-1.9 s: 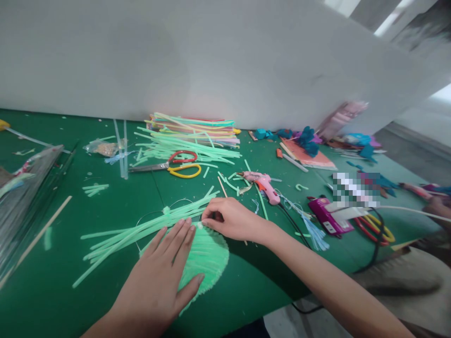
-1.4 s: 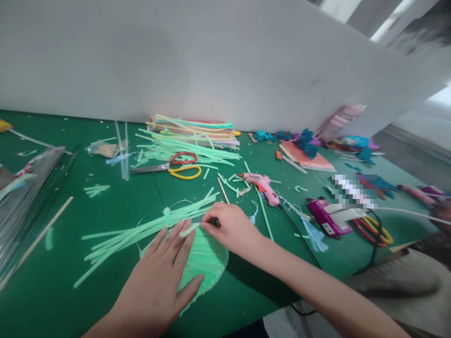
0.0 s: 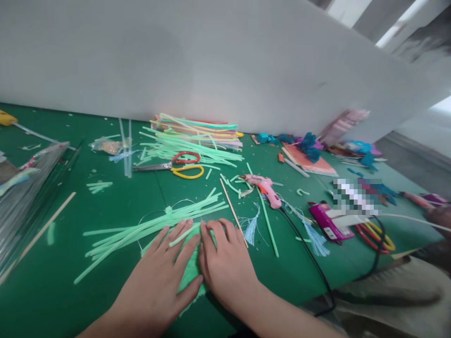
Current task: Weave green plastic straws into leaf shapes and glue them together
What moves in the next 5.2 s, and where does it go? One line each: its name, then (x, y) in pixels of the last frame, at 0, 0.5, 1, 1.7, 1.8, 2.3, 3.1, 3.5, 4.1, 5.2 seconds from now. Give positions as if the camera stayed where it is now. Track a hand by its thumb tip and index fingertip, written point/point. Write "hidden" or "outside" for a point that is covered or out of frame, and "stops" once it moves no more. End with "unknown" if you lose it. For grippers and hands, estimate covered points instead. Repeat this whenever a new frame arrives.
green woven leaf with loose strands on a wire stem: (190, 269) (192, 268) (194, 264) (178, 260) (178, 259) (169, 257) (156, 188) (151, 195) (155, 198) (161, 195)
left hand: (201, 276)/(201, 237) (195, 271)/(198, 240) (196, 272)/(199, 241) (170, 214)/(158, 200) (172, 206)/(157, 186) (170, 190)/(159, 158) (162, 200)/(150, 181) (167, 209)/(150, 185) (170, 211)/(158, 194) (172, 205)/(162, 187)
right hand: (203, 243)/(199, 225) (205, 244)/(201, 228) (206, 223)/(206, 224) (213, 241)/(211, 228) (212, 245)/(210, 228) (204, 240)/(206, 238) (220, 184)/(215, 180) (216, 185)/(210, 184) (219, 185)/(212, 189) (215, 189)/(210, 196)

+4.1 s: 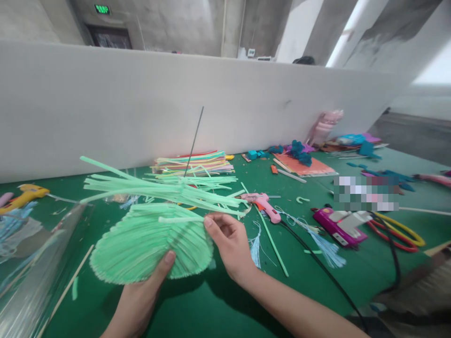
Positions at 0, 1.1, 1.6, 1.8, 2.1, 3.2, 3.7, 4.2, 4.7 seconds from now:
green woven leaf with loose strands on a wire stem: (155, 239) (161, 236) (132, 229) (124, 241) (130, 285) (149, 290) (149, 291) (155, 282) (157, 273)
pink hot glue gun: (261, 202) (261, 202) (261, 202) (261, 202) (261, 202) (261, 202) (259, 202) (260, 196) (247, 196)
left hand: (170, 248)/(160, 234) (171, 243)/(163, 226) (130, 225)/(125, 212) (124, 226)/(122, 220) (137, 257)/(143, 242) (157, 259)/(166, 242) (160, 260)/(167, 241) (160, 240)/(159, 224) (197, 279)/(193, 262)
right hand: (205, 218)/(202, 222) (203, 222)/(202, 228) (184, 281)/(180, 263) outside (246, 327)/(238, 310) (207, 271)/(207, 276) (249, 197)/(264, 201) (257, 200)/(264, 206) (242, 207)/(251, 207)

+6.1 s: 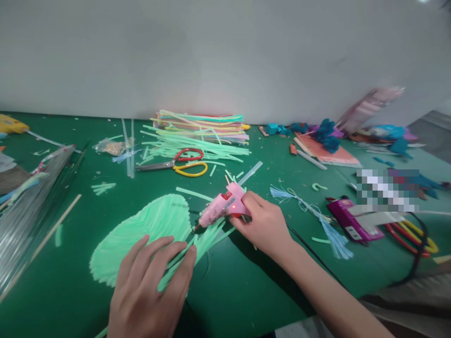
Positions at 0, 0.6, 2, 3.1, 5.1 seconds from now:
green woven leaf with loose strands on a wire stem: (149, 240) (148, 239) (146, 240) (154, 249) (145, 244)
pink hot glue gun: (227, 204) (225, 205) (226, 204) (277, 181) (284, 180)
left hand: (182, 263)/(196, 252) (181, 264)/(196, 251) (179, 264)/(194, 251) (157, 251)/(154, 214) (154, 216)/(153, 195)
right hand: (235, 209)/(238, 210) (234, 210)/(238, 212) (235, 210)/(240, 214) (274, 182)/(288, 180) (184, 248)/(178, 240)

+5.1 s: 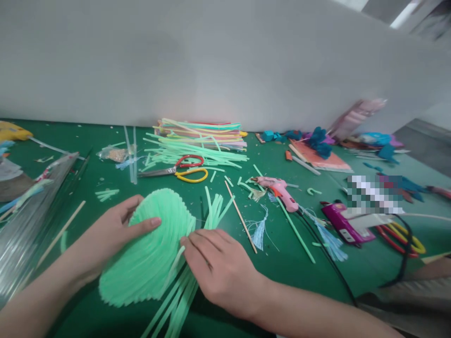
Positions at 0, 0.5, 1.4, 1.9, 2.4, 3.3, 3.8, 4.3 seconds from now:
green woven leaf with loose strands on a wire stem: (151, 249) (151, 218) (154, 209) (122, 185) (146, 194) (156, 201) stops
left hand: (160, 222)/(157, 201) (142, 202)/(130, 180) (139, 198)/(126, 177) (114, 160)/(102, 147) (139, 165)/(125, 154) (144, 173)/(139, 164) unknown
right hand: (190, 252)/(183, 244) (216, 215)/(209, 203) (214, 194)/(221, 170) (215, 195)/(201, 182) (194, 193)/(195, 186) (205, 166)/(204, 170) (195, 169)/(210, 173) (194, 174)/(200, 166)

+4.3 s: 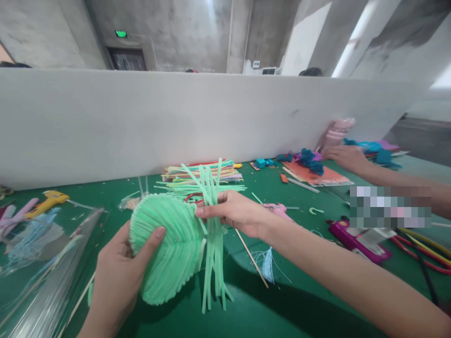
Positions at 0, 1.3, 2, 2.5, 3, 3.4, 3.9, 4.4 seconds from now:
green woven leaf with loose strands on a wire stem: (170, 246) (169, 246) (169, 246) (171, 249) (172, 249) (173, 256) stops
right hand: (194, 220)/(199, 211) (190, 222)/(195, 213) (190, 217)/(198, 212) (192, 222)/(200, 216) (192, 219)/(197, 217) (188, 211)/(194, 211) (196, 222)/(192, 211) (195, 232)/(199, 217)

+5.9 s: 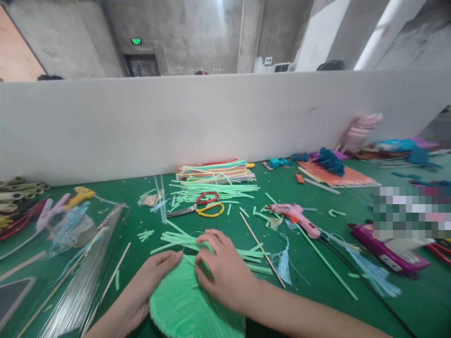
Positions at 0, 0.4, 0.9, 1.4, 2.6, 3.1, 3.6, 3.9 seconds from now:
green woven leaf with loose strands on a wire stem: (194, 293) (193, 297) (195, 287) (199, 294) (197, 262) (196, 263) (204, 258) (199, 251)
left hand: (182, 253)/(185, 262) (190, 258)/(187, 268) (181, 252)/(180, 254) (187, 263)/(185, 266) (175, 243)/(171, 244) (174, 245)/(171, 250) (191, 251)/(193, 242) (181, 245)/(182, 236)
right hand: (198, 267)/(197, 265) (192, 289)/(198, 275) (228, 244)/(234, 244) (222, 272)/(228, 256) (219, 232)/(211, 234) (216, 238)/(214, 242) (222, 228)/(219, 234) (228, 218)/(220, 224)

